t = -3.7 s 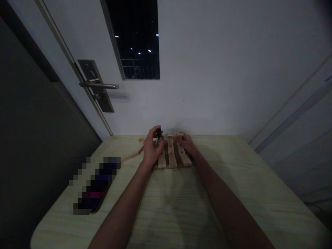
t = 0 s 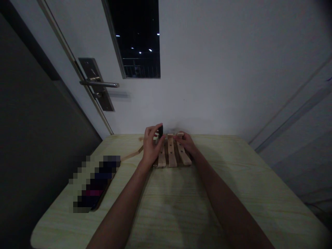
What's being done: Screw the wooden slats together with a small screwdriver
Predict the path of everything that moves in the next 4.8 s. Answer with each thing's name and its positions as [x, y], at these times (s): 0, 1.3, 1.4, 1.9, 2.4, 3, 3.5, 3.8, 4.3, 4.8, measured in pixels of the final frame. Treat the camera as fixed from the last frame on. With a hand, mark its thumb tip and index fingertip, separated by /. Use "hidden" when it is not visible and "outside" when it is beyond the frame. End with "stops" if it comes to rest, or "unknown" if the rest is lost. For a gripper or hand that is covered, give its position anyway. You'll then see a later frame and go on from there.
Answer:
left hand: [165, 136]/[162, 125] [163, 137]/[159, 123] [163, 136]/[161, 124] [164, 136]/[161, 125] [163, 137]/[162, 125] [164, 136]/[156, 122] [166, 137]/[161, 126] [164, 136]/[160, 125] [163, 138]/[157, 124] [164, 137]/[160, 127]

